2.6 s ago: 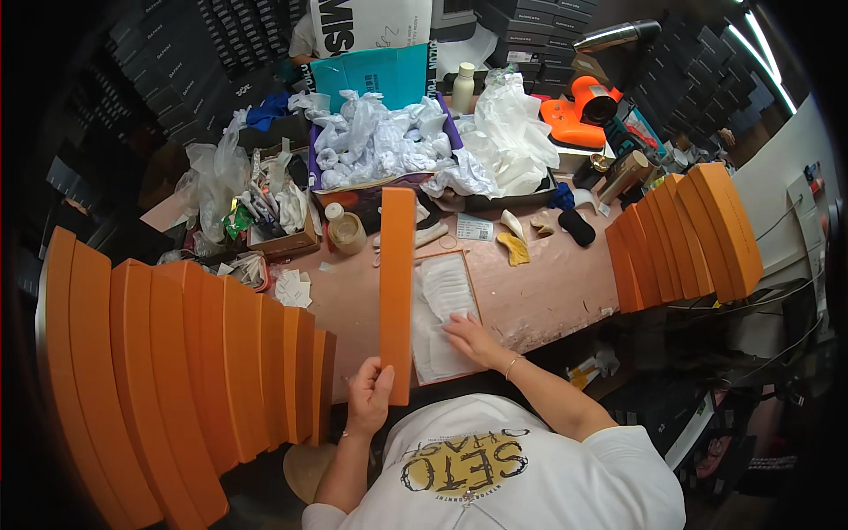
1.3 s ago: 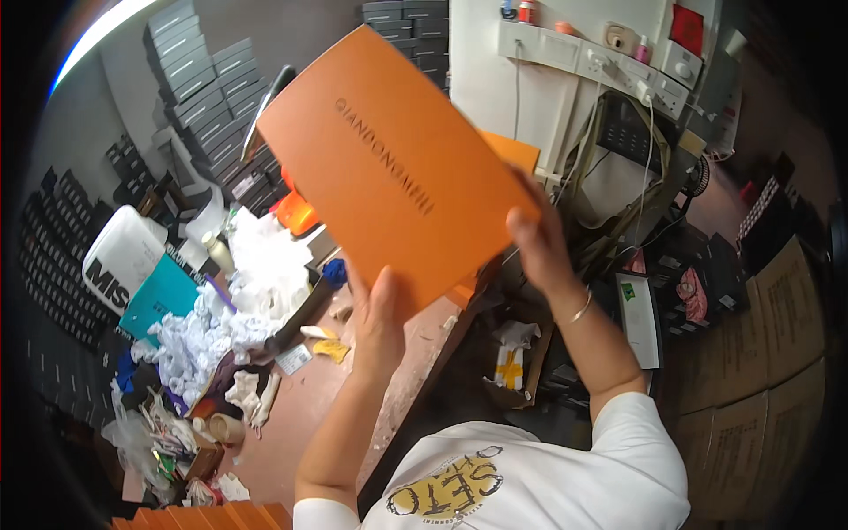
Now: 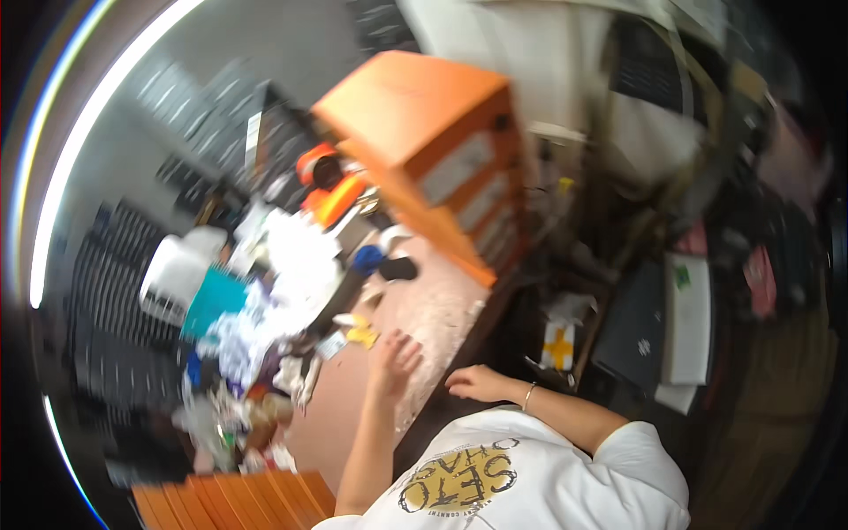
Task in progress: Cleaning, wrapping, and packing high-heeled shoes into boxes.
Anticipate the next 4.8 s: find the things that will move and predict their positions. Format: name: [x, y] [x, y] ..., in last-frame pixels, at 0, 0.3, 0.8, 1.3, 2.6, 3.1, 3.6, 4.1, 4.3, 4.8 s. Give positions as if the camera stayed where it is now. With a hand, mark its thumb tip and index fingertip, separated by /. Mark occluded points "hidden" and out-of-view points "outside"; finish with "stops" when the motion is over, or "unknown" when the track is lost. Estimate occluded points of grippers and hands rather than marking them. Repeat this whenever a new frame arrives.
orange shoebox lid: outside outside outside [152, 509] [323, 469] [307, 461] stops
orange shoebox base: outside outside outside [186, 508] [361, 409] [361, 410] [361, 410] [364, 412] stops
white foam wrapping sheet: hidden hidden hidden hidden [347, 413] [355, 384] [349, 410] stops
white shoe dust bag: hidden hidden hidden hidden hidden [343, 397] [343, 397] [359, 393] [334, 396] [338, 349]
left hand: [395, 340]/[398, 331] [363, 460]/[365, 451] [362, 524]/[361, 515] [262, 522]/[256, 505] [327, 464]/[305, 455] [375, 424]/[367, 413] [334, 459]/[322, 444] [370, 441]/[348, 429] stops
right hand: [453, 387]/[449, 380] [345, 444]/[330, 434] outside [174, 502]/[154, 513] [381, 418]/[359, 403] [383, 436]/[385, 435] [360, 473]/[353, 465] [368, 396]/[358, 375] [350, 395]/[341, 373] [354, 373]/[345, 354]

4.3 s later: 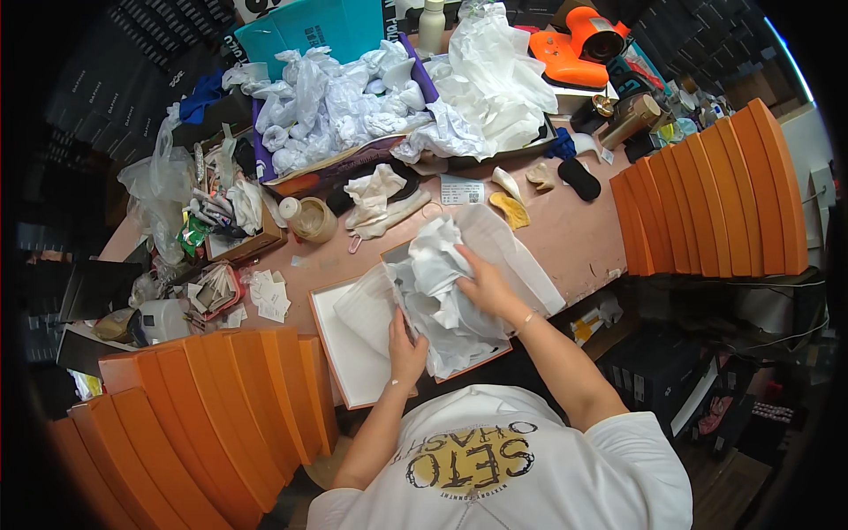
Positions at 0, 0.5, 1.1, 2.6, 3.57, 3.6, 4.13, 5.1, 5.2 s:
orange shoebox base: [447, 302] [443, 303] [446, 301] [406, 295] [431, 315] [431, 313] [435, 331] stops
white foam wrapping sheet: [450, 298] [450, 298] [450, 298] [408, 300] [437, 308] [436, 306] [449, 324] stops
white shoe dust bag: [441, 268] [528, 232] stops
white shoe dust bag: [448, 331] [448, 331] [535, 262] [513, 260] [498, 238] [496, 235] [494, 314] [394, 340] [392, 338]
left hand: [422, 336]/[399, 307] [420, 337]/[397, 308] [424, 333]/[403, 303] [368, 336]/[360, 301] [441, 353]/[444, 319] [441, 353]/[444, 319] [418, 294]/[432, 257] [310, 313]/[334, 295] [297, 313]/[317, 296]
right hand: [465, 278]/[465, 242] [501, 261]/[507, 232] [543, 272]/[541, 258] [464, 310]/[460, 257] [487, 275]/[499, 258] [486, 272]/[499, 257] [527, 310]/[511, 306] [427, 355]/[424, 326] [452, 333]/[441, 317]

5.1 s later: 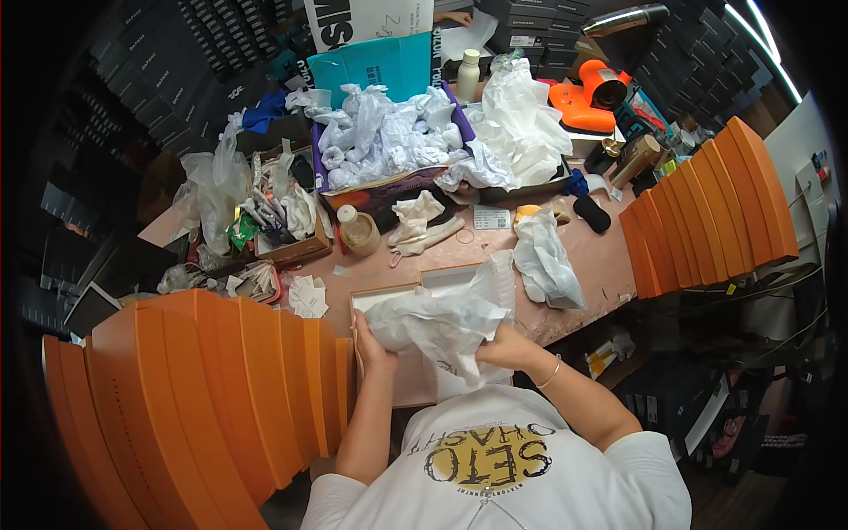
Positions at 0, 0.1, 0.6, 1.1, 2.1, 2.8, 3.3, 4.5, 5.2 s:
white shoe dust bag: [546, 260] [546, 260] [546, 260] [546, 260] [546, 260] [546, 260] [546, 260] [458, 270] [457, 333]
white shoe dust bag: [435, 329] [434, 324] [391, 332] stops
black strappy high-heeled sandal: hidden hidden [497, 325] [455, 314] [453, 316] [435, 302] [444, 304] [477, 338] [477, 338]
crumpled white paper wad: hidden hidden [475, 341] [453, 335] [511, 322] [494, 360] [533, 364] hidden hidden
left hand: [352, 309]/[374, 299] [341, 307]/[360, 297] [412, 334]/[415, 338] [429, 321]/[446, 313] [423, 320]/[452, 314] [418, 325]/[433, 297] [416, 317]/[434, 303] [444, 315]/[462, 318] [433, 368]/[432, 339]
right hand: [464, 342]/[460, 320] [486, 323]/[476, 312] [543, 314]/[522, 294] [466, 355]/[461, 320] [523, 308]/[505, 312] [507, 339]/[484, 349] [543, 351]/[532, 354] [470, 355]/[475, 315] [506, 346]/[507, 336]

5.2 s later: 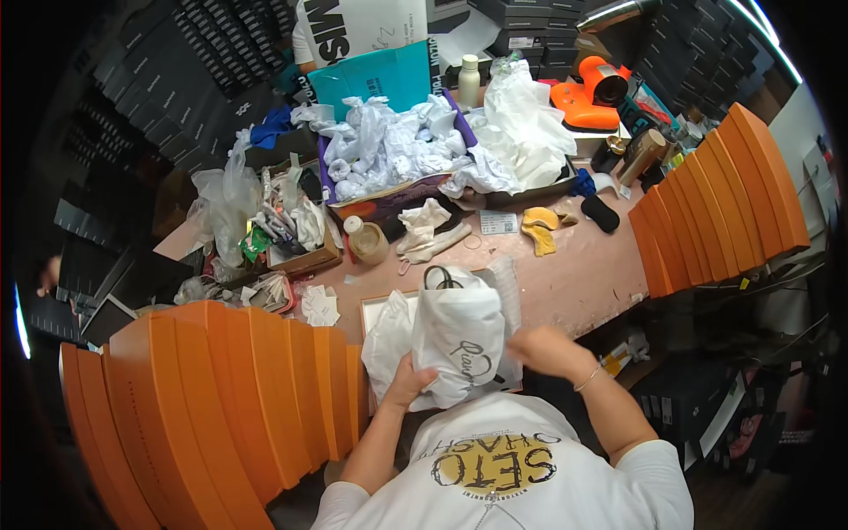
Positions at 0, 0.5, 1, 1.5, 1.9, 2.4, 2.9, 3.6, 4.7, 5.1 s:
white shoe dust bag: [458, 338] [453, 334] [369, 336] stops
black strappy high-heeled sandal: [448, 298] [532, 312] [528, 295] [459, 324] [449, 315] [390, 314] stops
thin white stuffing tissue: hidden hidden [506, 295] [458, 347] [458, 339] [465, 320] [451, 333] [476, 319] [444, 324] [425, 322]
left hand: [438, 373]/[439, 344] [402, 363]/[403, 349] [371, 365]/[363, 347] [445, 340]/[462, 320] [431, 339]/[434, 324] [439, 332]/[434, 312] [427, 329]/[428, 321] [425, 350]/[432, 353] [364, 308]/[368, 308] [358, 309]/[363, 304]
right hand: [511, 350]/[512, 340] [551, 291]/[548, 281] [567, 285]/[566, 265] [496, 317]/[500, 297] [480, 331]/[477, 325] [499, 314]/[490, 312] [470, 349]/[465, 314] [513, 295]/[504, 290] [542, 309]/[542, 301] [446, 329]/[441, 330]

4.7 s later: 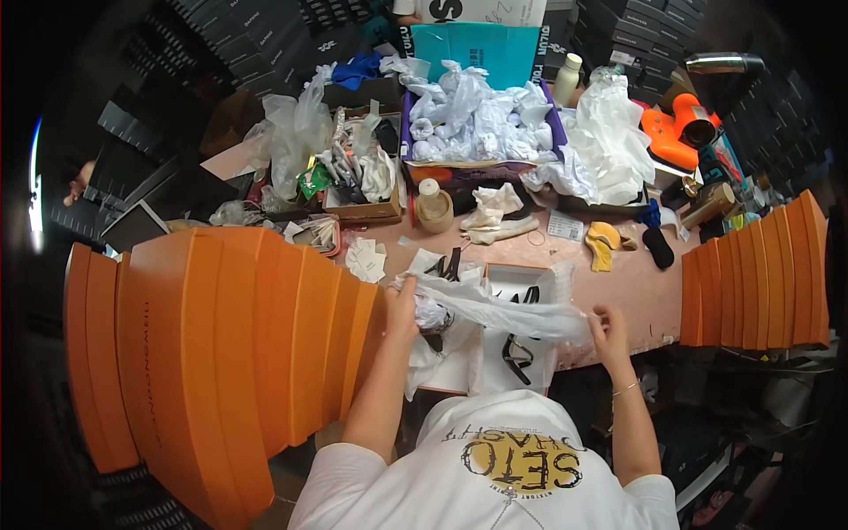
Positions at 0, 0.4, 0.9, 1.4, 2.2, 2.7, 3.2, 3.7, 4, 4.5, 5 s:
thin white stuffing tissue: [490, 313] [475, 306] [496, 333] [493, 335] [471, 312] [473, 335] [481, 370] [472, 338] [481, 342] [510, 299] [483, 299]
small white tissue scrap: hidden hidden hidden hidden hidden hidden hidden [484, 221] [476, 240] stops
left hand: [413, 276]/[417, 277] [408, 276]/[414, 272] [469, 303]/[477, 299] [470, 319]/[473, 309] [415, 271]/[422, 266] [428, 352]/[453, 307] [462, 361]/[478, 388] [487, 326]/[498, 339] [496, 351]/[503, 362] [493, 285]/[506, 288] [479, 240]/[534, 248]
right hand: [586, 322]/[588, 314] [497, 319]/[490, 318] [519, 314]/[513, 320] [508, 319]/[514, 303] [535, 332]/[550, 291] [494, 319]/[485, 315] [543, 393]/[535, 387] [482, 252]/[477, 228] [502, 273]/[494, 271] [557, 269]/[545, 250] [501, 342]/[493, 336]

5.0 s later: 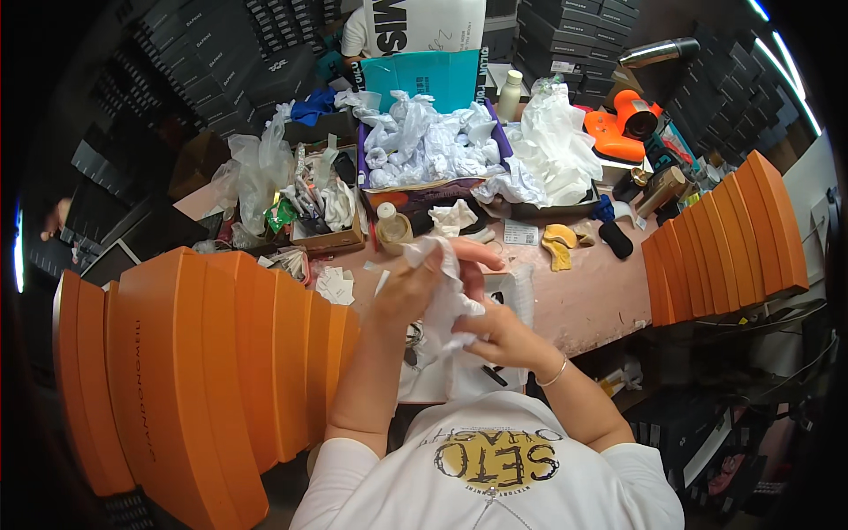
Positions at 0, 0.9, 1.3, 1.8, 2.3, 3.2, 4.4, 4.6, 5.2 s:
thin white stuffing tissue: [443, 298] [473, 298] [477, 306] [531, 368] [497, 330] [476, 353] [488, 358] [475, 334] [482, 339]
left hand: [428, 240]/[481, 245] [464, 318]/[466, 310] [473, 332]/[481, 325] [493, 367]/[514, 357] [483, 343]/[482, 313] [460, 325]/[479, 321] [474, 352]/[489, 323] [466, 337]/[472, 311] [463, 345]/[472, 331]
right hand: [467, 341]/[459, 336] [515, 293]/[508, 298] [508, 310]/[512, 267] [541, 312]/[528, 261] [508, 309]/[503, 300] [504, 340]/[485, 314] [495, 358]/[477, 327] [493, 347]/[487, 318] [482, 340]/[473, 319]

